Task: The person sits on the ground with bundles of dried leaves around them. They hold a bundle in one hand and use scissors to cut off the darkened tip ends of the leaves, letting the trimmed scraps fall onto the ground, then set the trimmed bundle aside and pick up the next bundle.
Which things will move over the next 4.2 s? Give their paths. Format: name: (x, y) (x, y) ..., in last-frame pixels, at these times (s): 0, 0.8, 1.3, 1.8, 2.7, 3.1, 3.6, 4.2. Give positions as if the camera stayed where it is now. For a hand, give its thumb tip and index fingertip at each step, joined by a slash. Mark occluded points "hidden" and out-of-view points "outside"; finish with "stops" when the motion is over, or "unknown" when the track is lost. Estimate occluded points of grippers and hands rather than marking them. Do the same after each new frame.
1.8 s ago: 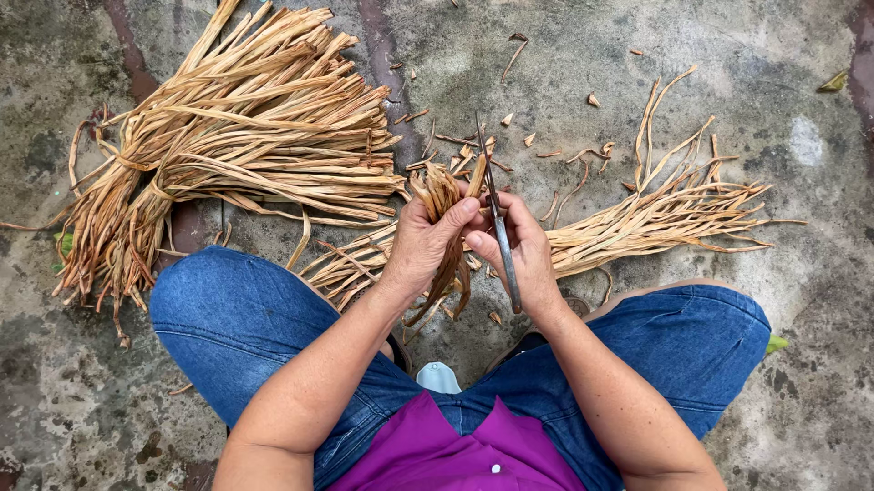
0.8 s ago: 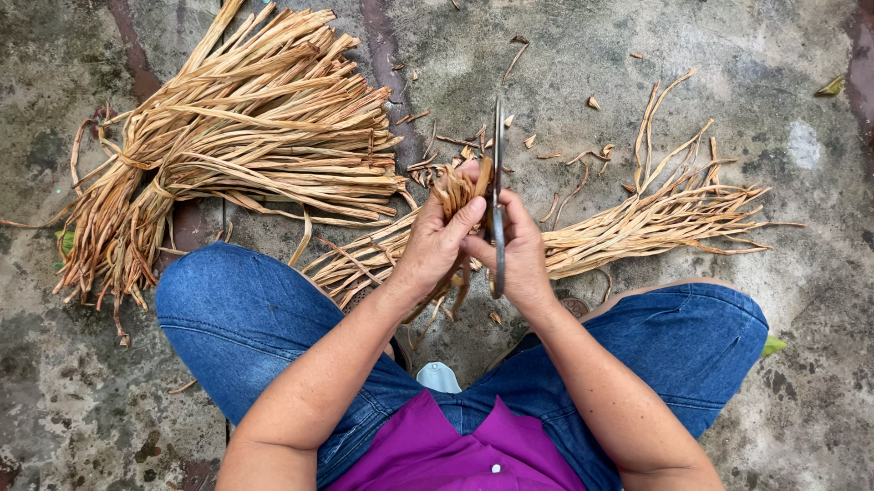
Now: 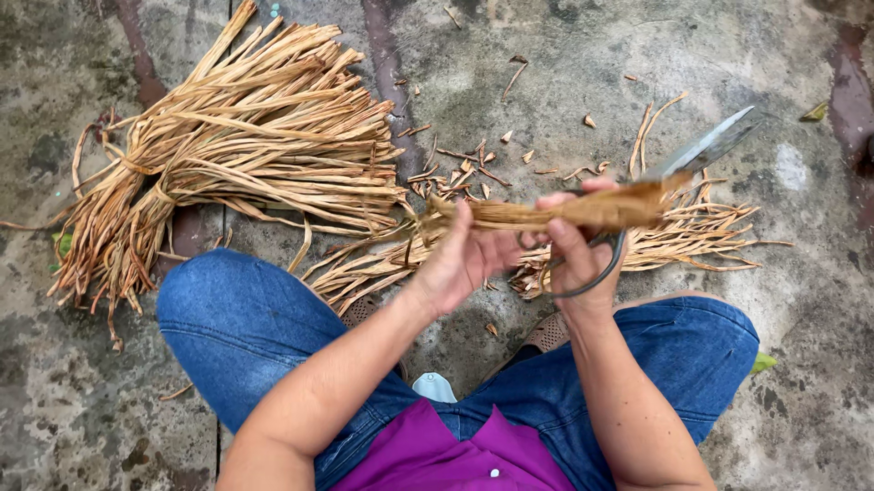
metal scissors: (631, 198) (458, 324) (567, 254) (484, 262) (485, 243) (495, 246) (548, 232) (534, 231)
small bunch of dried leaves: (526, 217) (366, 214) (354, 201) (415, 178) (437, 214) (421, 218) (386, 196) (363, 163)
left hand: (461, 204)/(513, 213) (337, 124)/(362, 106) (349, 132)/(371, 123) (422, 173)/(431, 169) (448, 214)/(450, 206) (442, 197)/(449, 189) (417, 175)/(425, 172) (362, 156)/(375, 154)
right hand: (550, 222)/(586, 183) (448, 358)/(439, 330) (543, 257)/(545, 221) (476, 305)/(487, 246) (477, 285)/(493, 233) (480, 294)/(496, 232) (516, 256)/(520, 229) (521, 246)/(508, 226)

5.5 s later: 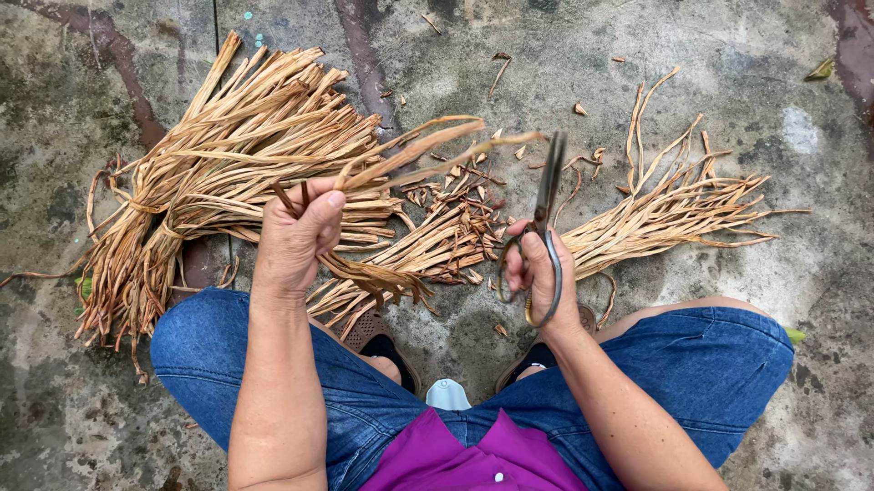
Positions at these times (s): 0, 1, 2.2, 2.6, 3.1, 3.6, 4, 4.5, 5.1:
metal scissors: (541, 225) (436, 268) (865, 163) outside outside (868, 205) (783, 194) (740, 134) (514, 177)
small bunch of dried leaves: (335, 198) (356, 182) (480, 166) (715, 130) (659, 212) hidden hidden hidden hidden
small bunch of dried leaves: hidden hidden hidden hidden hidden hidden (432, 231) (413, 215) (398, 177)
left hand: (337, 198)/(343, 185) (344, 181)/(365, 178) (491, 148)/(498, 156) (708, 155)/(703, 131) (601, 258)/(589, 217) (601, 263)/(588, 211) (451, 209)/(443, 188) (421, 216)/(413, 209) (406, 190)/(423, 186)
right hand: (526, 235)/(511, 232) (407, 291)/(418, 236) outside/(861, 147) outside outside outside (833, 175)/(804, 169) (764, 125)/(729, 125) (495, 186)/(495, 177)

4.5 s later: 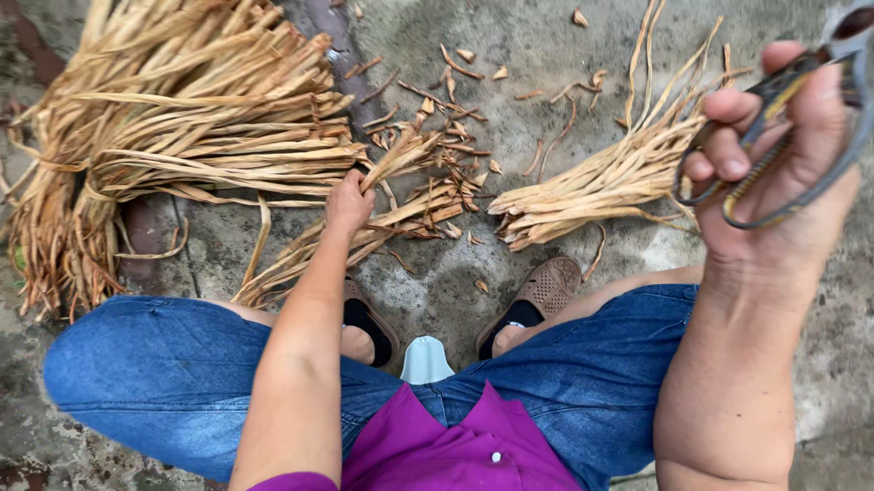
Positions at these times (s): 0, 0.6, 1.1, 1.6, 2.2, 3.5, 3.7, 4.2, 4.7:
metal scissors: (792, 109) (471, 175) (449, 172) (457, 181) (467, 181) (402, 239) (402, 246) (471, 198) (497, 185)
small bunch of dried leaves: (369, 180) (315, 175) (386, 225) (376, 228) (380, 245) (327, 251) (330, 251) (344, 256) (377, 270)
left hand: (380, 180)/(369, 171) (329, 191)/(357, 177) (373, 253)/(390, 198) (393, 251)/(404, 209) (375, 250)/(402, 211) (348, 237)/(358, 189) (349, 234)/(356, 185) (372, 248)/(384, 197) (389, 250)/(427, 221)
right hand: (831, 100)/(778, 92) (443, 192)/(447, 170) (389, 233)/(412, 177) (414, 219)/(443, 163) (413, 233)/(425, 183) (362, 284)/(389, 198) (362, 278)/(380, 215) (411, 235)/(433, 190) (437, 223)/(459, 176)

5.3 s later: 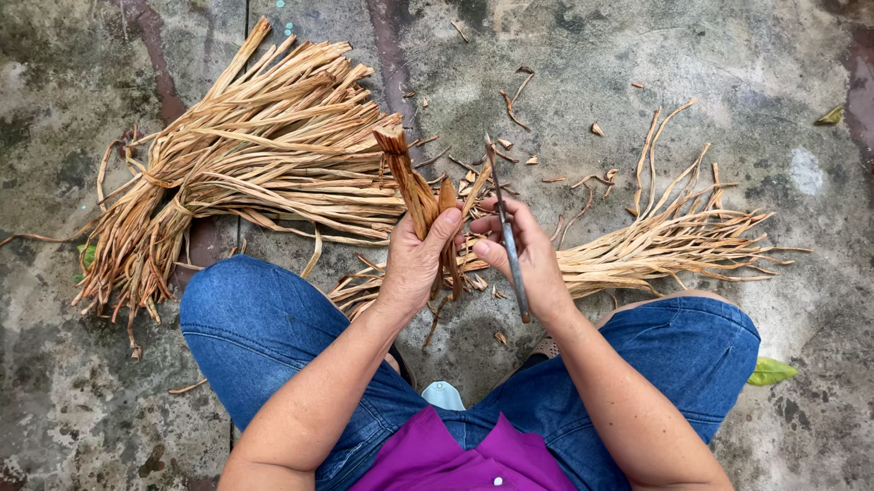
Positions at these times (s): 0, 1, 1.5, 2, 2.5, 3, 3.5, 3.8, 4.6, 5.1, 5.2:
metal scissors: (504, 225) (522, 212) (533, 194) (549, 189) (484, 239) (491, 223) (553, 196) (564, 191) (483, 240) (483, 233) (491, 224)
small bunch of dried leaves: (437, 225) (461, 232) (470, 237) (455, 231) (440, 232) (441, 226) (479, 247) (480, 244) (441, 230) stops
left hand: (452, 214)/(460, 211) (481, 234)/(491, 217) (487, 234)/(501, 217) (478, 231)/(479, 219) (447, 212)/(461, 214) (449, 213)/(465, 221) (502, 254)/(481, 233) (499, 255)/(484, 212) (452, 219)/(451, 205) stops
right hand: (477, 243)/(487, 203) (483, 235)/(504, 201) (493, 218)/(513, 185) (503, 215)/(522, 185) (456, 258)/(475, 211) (465, 245)/(471, 228) (502, 219)/(528, 189) (508, 221)/(534, 197) (453, 261)/(464, 215) (459, 251)/(465, 229) (468, 243)/(471, 228)

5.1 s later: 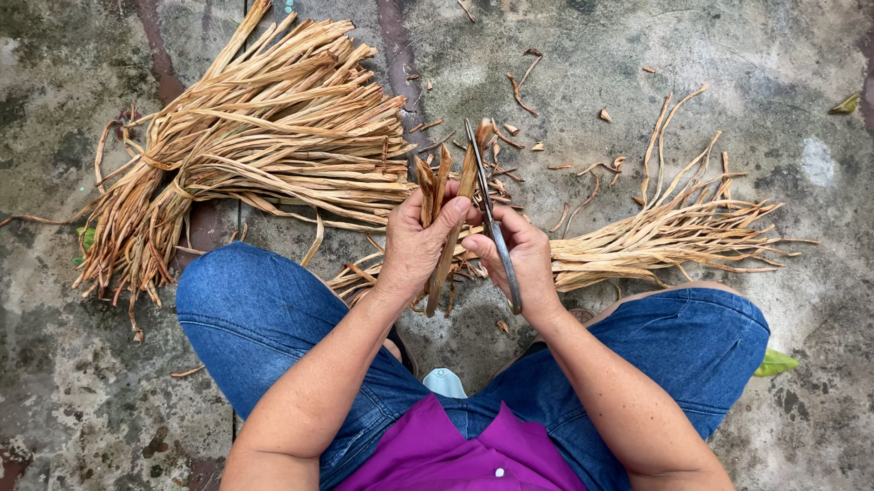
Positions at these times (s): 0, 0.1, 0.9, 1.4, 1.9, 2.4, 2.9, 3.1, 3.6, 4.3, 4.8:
metal scissors: (492, 221) (499, 211) (506, 201) (626, 169) (523, 229) (465, 301) (524, 237) (506, 231) (501, 230) (537, 213) (540, 193)
small bunch of dried leaves: (448, 218) (445, 221) (483, 228) (524, 189) (397, 197) (352, 181) (380, 151) (417, 167) (426, 181) (418, 191) (420, 205)
left hand: (461, 203)/(464, 193) (461, 202)/(464, 190) (486, 256)/(483, 231) (488, 227)/(488, 212) (336, 111)/(352, 99) (322, 85)/(348, 75) (398, 148)/(408, 125) (434, 173)/(444, 150) (449, 183)/(462, 163) (431, 201)/(452, 188) (426, 225)/(455, 224)
right hand: (466, 238)/(472, 216) (476, 231)/(478, 216) (476, 247)/(496, 191) (557, 179)/(595, 156) (485, 260)/(491, 230) (453, 331)/(450, 305) (495, 252)/(503, 211) (485, 261)/(497, 216) (484, 257)/(495, 219) (512, 242)/(516, 216) (539, 211)/(515, 191)

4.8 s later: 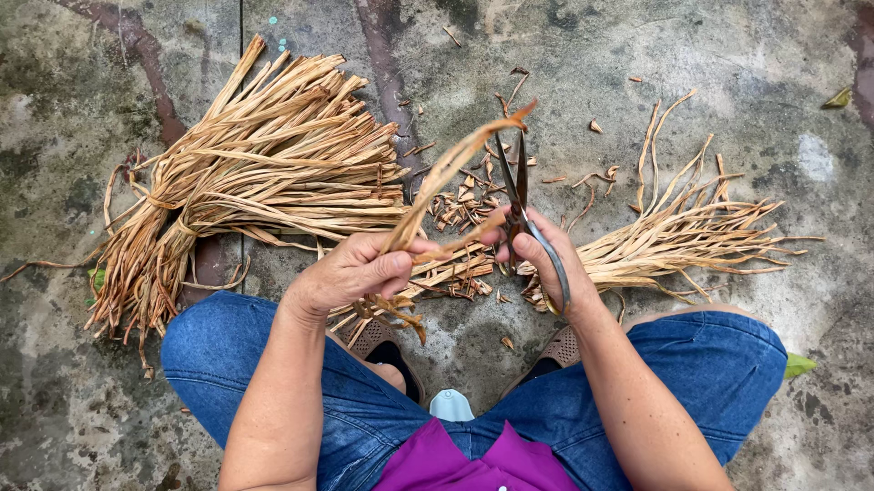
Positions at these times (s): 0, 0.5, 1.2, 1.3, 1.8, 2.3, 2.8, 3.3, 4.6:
metal scissors: (520, 218) (532, 204) (530, 222) (590, 203) (828, 232) outside outside outside (696, 197)
small bunch of dried leaves: (403, 239) (403, 233) (505, 226) (544, 217) (539, 213) (686, 165) (669, 243) hidden hidden
left hand: (409, 258)/(439, 254) (410, 243)/(439, 236) (501, 258)/(479, 181) (527, 297)/(533, 236) (535, 253)/(543, 251) (683, 183)/(686, 163) (621, 285)/(606, 243) (616, 289)/(604, 241) (433, 209)/(430, 212)
right hand: (519, 237)/(498, 216) (513, 220)/(506, 214) (483, 243)/(491, 218) (545, 217)/(548, 197) (845, 214)/(826, 205) outside outside outside (679, 198)/(672, 181)

